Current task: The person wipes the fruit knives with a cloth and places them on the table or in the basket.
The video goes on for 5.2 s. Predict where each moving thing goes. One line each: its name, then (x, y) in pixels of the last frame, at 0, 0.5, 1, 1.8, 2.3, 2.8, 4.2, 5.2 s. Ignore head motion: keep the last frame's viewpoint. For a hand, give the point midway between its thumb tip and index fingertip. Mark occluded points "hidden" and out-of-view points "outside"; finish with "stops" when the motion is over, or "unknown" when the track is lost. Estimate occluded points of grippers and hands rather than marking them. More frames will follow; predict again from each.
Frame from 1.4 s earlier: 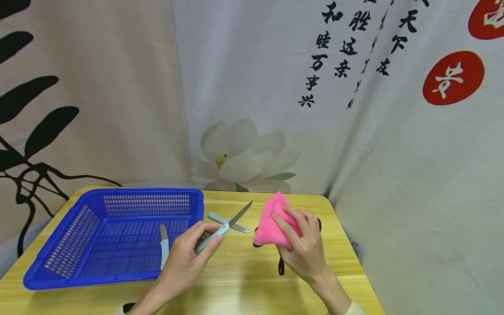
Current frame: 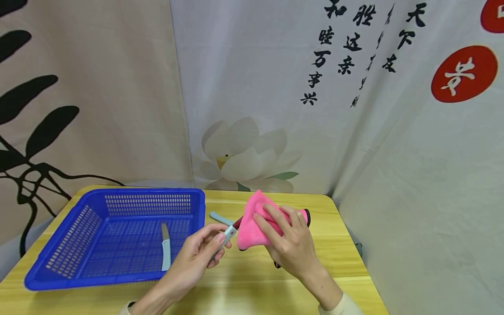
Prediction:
pink cloth: (263, 222) (284, 208) (247, 240) (256, 226) (273, 212) (272, 220) (266, 217) (268, 221)
right hand: (253, 223) (274, 209) (236, 242) (244, 227) (262, 214) (261, 223) (254, 219) (257, 226)

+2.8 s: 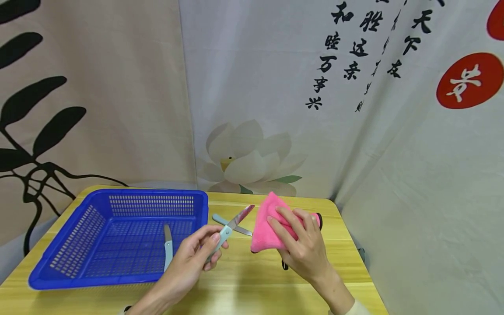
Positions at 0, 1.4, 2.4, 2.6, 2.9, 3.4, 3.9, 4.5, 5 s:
pink cloth: (277, 223) (271, 220) (274, 224) (260, 241) (247, 250) (262, 232) (281, 215) (264, 237) (249, 248)
right hand: (266, 226) (258, 221) (262, 229) (248, 244) (236, 251) (250, 232) (269, 217) (254, 240) (238, 249)

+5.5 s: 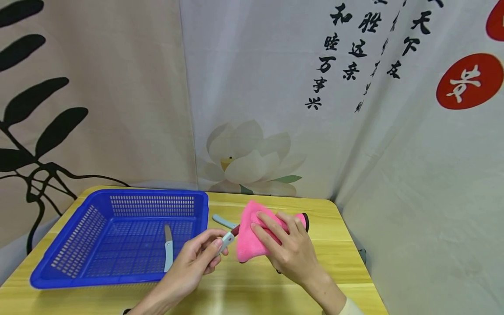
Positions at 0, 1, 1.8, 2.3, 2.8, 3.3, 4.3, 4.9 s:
pink cloth: (263, 231) (282, 221) (249, 246) (265, 229) (279, 215) (289, 220) (295, 226) (299, 232)
fruit knife with light blue handle: (229, 237) (222, 236) (222, 240) (227, 240) (220, 243) (179, 227) (167, 235) (167, 235)
left hand: (223, 238) (218, 237) (222, 238) (222, 238) (214, 243) (173, 225) (132, 212) (164, 210)
right hand: (251, 232) (273, 224) (238, 245) (253, 228) (268, 217) (279, 221) (284, 228) (289, 234)

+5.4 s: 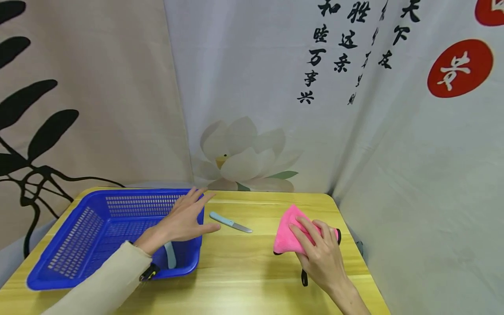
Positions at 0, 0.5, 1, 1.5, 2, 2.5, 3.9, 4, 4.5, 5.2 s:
pink cloth: (298, 231) (302, 233) (304, 235) (303, 235) (300, 235) (299, 235) (256, 235) (255, 236) (266, 228) (293, 215)
fruit knife with light blue handle: (231, 223) (231, 223) (231, 223) (238, 218) (231, 221) (244, 213) (236, 220) (235, 219) (237, 217) (223, 224)
left hand: (213, 209) (239, 212) (239, 215) (222, 221) (221, 221) (233, 220) (232, 226) (232, 226) (229, 228) (222, 228)
right hand: (288, 233) (292, 235) (293, 237) (293, 236) (291, 237) (289, 237) (244, 240) (243, 240) (254, 232) (281, 218)

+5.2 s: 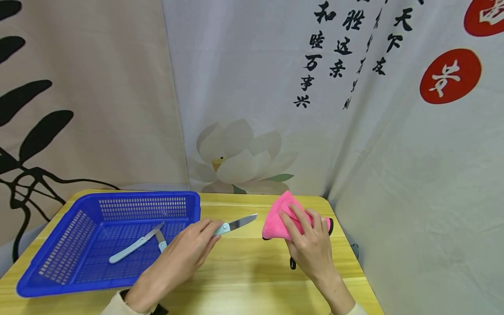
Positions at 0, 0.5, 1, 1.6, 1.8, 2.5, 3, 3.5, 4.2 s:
pink cloth: (289, 218) (261, 232) (251, 237) (264, 228) (269, 225) (267, 231) (250, 238) (257, 233) (284, 215)
right hand: (277, 221) (249, 236) (238, 239) (252, 232) (258, 228) (254, 233) (239, 241) (245, 235) (273, 217)

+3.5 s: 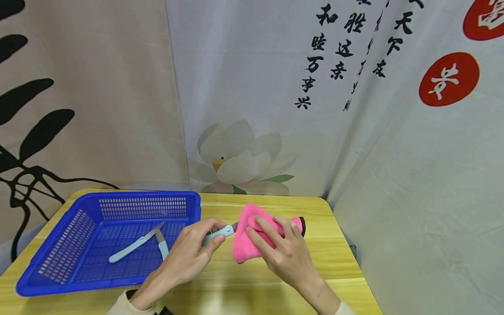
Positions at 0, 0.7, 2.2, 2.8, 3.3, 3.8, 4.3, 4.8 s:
pink cloth: (259, 233) (286, 215) (269, 229) (286, 218) (274, 227) (265, 235) (274, 227) (293, 211)
fruit knife with light blue handle: (227, 230) (228, 228) (226, 233) (227, 229) (234, 234) (236, 240) (236, 239) (233, 236)
left hand: (222, 233) (221, 232) (221, 236) (224, 235) (231, 238) (232, 249) (233, 248) (230, 244)
right hand: (247, 234) (274, 217) (257, 230) (276, 221) (264, 230) (252, 239) (262, 228) (280, 215)

